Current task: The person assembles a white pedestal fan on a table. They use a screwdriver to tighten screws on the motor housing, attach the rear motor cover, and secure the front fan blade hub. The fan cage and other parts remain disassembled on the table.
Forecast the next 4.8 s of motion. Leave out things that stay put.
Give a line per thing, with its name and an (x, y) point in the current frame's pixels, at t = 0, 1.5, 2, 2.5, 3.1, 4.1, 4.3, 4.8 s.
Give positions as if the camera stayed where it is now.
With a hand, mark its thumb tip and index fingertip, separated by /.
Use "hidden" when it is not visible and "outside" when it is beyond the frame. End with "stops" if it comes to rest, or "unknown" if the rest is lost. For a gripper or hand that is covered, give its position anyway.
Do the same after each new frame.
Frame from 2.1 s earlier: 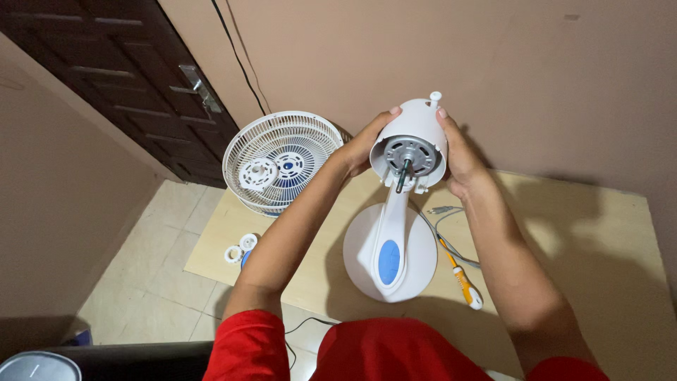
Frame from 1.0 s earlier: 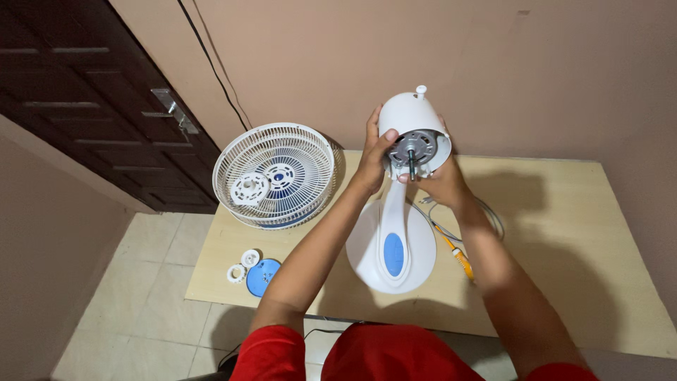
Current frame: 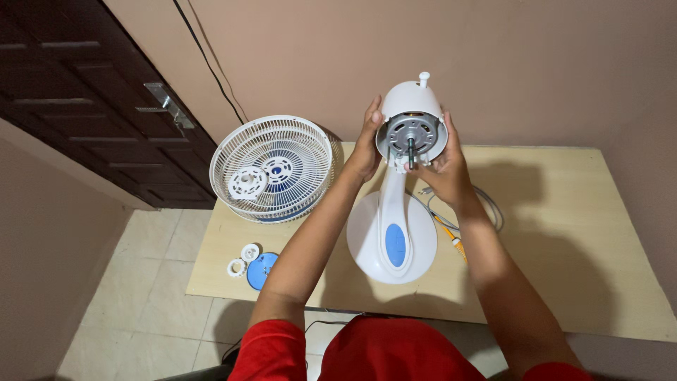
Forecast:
round white slotted motor cover: (246, 183) (252, 170) (254, 174) (316, 160) (399, 197) (417, 167) (416, 159) (415, 144)
left hand: (378, 113)/(380, 98) (270, 180)/(244, 168) (274, 184)/(232, 169) (342, 181)/(284, 149) (427, 218)/(359, 177) (383, 175)/(378, 156) (383, 166)/(378, 148) (383, 153)/(379, 134)
right hand: (407, 169)/(446, 113) (427, 223)/(431, 212) (470, 240)/(472, 232) (443, 218)/(443, 207) (439, 213)/(441, 200) (450, 180)/(458, 163) (448, 170)/(456, 155) (447, 157)/(455, 143)

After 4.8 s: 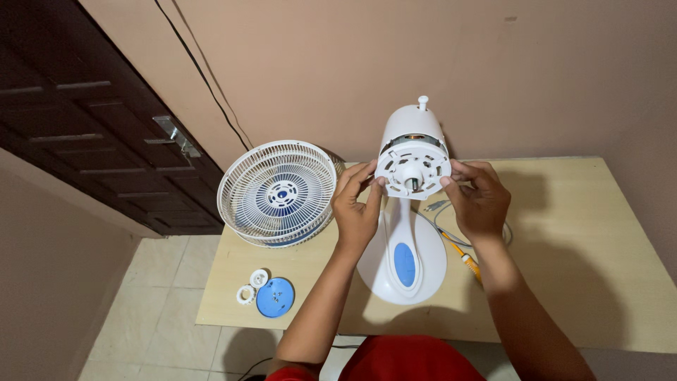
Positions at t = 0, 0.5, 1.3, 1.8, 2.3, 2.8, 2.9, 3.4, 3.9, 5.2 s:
left hand: (381, 179)/(375, 161) (383, 173)/(377, 156) (385, 148)/(378, 122) (384, 149)/(396, 116) stops
right hand: (445, 178)/(452, 165) (447, 170)/(453, 160) (445, 156)/(443, 135) (444, 149)/(431, 126) stops

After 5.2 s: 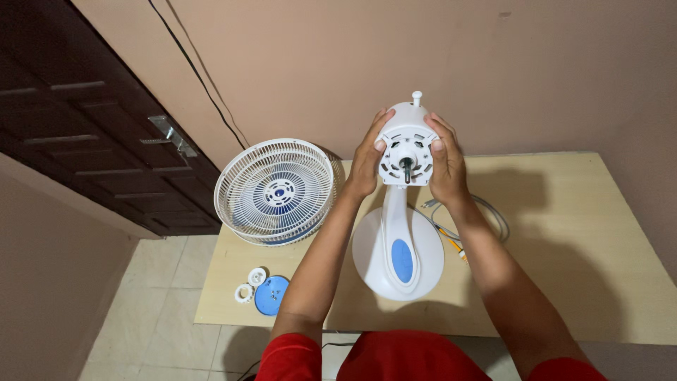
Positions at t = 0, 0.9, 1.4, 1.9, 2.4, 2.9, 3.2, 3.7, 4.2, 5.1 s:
left hand: (381, 140)/(390, 114) (397, 181)/(383, 159) (387, 181)/(384, 181) (384, 178)/(382, 181) (382, 178)/(379, 182) (384, 177)/(381, 172) (386, 175)/(380, 158) (388, 176)/(387, 147) (385, 178)/(383, 175) (395, 187)/(375, 146)
right hand: (439, 140)/(427, 119) (425, 186)/(429, 175) (432, 181)/(432, 175) (430, 182)/(428, 176) (417, 190)/(419, 183) (418, 188)/(421, 178) (419, 186)/(437, 138) (415, 188)/(425, 131) (413, 184)/(428, 130) (424, 183)/(412, 144)

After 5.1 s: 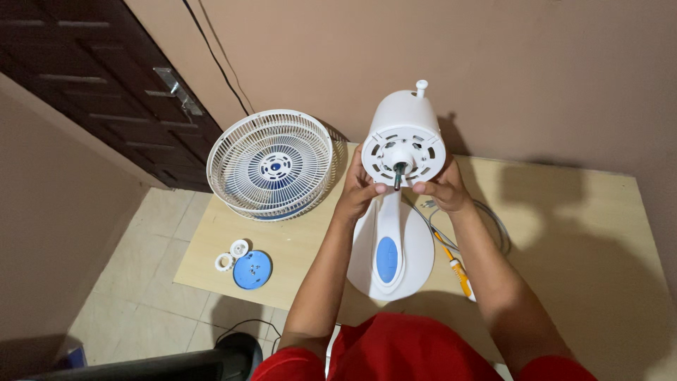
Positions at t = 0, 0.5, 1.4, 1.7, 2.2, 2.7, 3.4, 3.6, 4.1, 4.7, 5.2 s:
white fan motor housing: (405, 114) (403, 117) (404, 116) (403, 116) (404, 114) (403, 113) (419, 118) stops
orange and white screwdriver: (458, 269) (458, 269) (458, 269) (458, 269) (458, 269) (458, 269) (444, 264) (439, 265) (411, 331) (284, 307) (271, 305)
left hand: (385, 188)/(375, 138) (387, 188)/(378, 137) (386, 186)/(379, 135) (384, 185)/(381, 138) (382, 183)/(381, 140) (384, 182)/(380, 138) (343, 221)/(339, 182) (323, 233)/(320, 196) (238, 249)/(239, 239) (253, 262)/(253, 260) (263, 249)/(257, 251)
right hand: (419, 188)/(415, 142) (416, 189)/(411, 145) (415, 188)/(409, 149) (414, 190)/(411, 146) (411, 195)/(412, 145) (411, 187)/(411, 143) (445, 262)/(455, 257) (450, 271)/(459, 266) (450, 335)/(441, 333) (347, 306)/(343, 302) (334, 307)/(330, 303)

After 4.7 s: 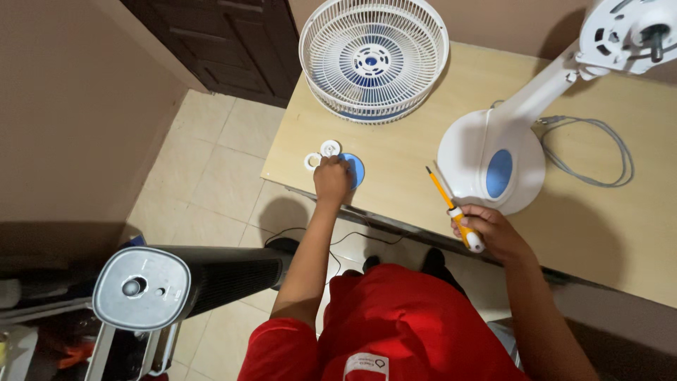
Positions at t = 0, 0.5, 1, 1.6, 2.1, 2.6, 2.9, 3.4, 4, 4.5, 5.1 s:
white fan motor housing: (629, 19) (629, 19) (629, 19) (629, 19) (629, 19) (629, 19) (629, 19) (629, 19) outside outside outside
round white slotted motor cover: (638, 30) (638, 30) (638, 30) (638, 30) (638, 30) (638, 30) (638, 30) (638, 30) outside outside outside
orange and white screwdriver: (455, 212) (446, 209) (452, 206) (494, 210) (574, 218) (594, 223) (619, 212) (625, 197) outside outside outside
small metal screw: hidden hidden (428, 153) (481, 153) (568, 154) (596, 160) (628, 133) (663, 101) outside outside outside
left hand: (347, 171)/(346, 168) (366, 156)/(360, 157) (422, 153)/(423, 139) (480, 151)/(478, 136) (567, 156)/(569, 144) (593, 157)/(592, 146) (624, 139)/(622, 128) (655, 110)/(657, 105) outside outside outside
right hand: (463, 220)/(454, 216) (453, 220)/(444, 216) (461, 217)/(450, 210) (504, 222)/(493, 210) (598, 230)/(577, 219) (622, 236)/(601, 223) (633, 241)/(638, 218) (645, 226)/(650, 211) outside outside outside

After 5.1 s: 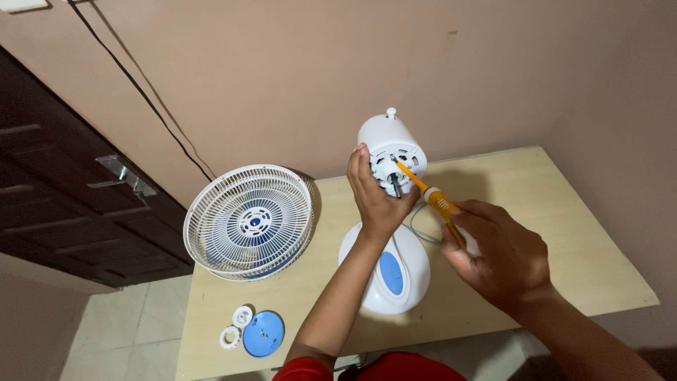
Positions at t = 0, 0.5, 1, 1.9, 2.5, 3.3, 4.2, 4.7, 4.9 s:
orange and white screwdriver: (433, 196) (431, 195) (416, 197) stops
right hand: (443, 232)/(456, 213) (437, 232)/(451, 213) (434, 257)/(421, 224) (419, 249)/(411, 223) (414, 247)/(415, 217) (427, 252)/(420, 218) (430, 252)/(427, 220) (428, 243)/(428, 213) (434, 250)/(424, 216)

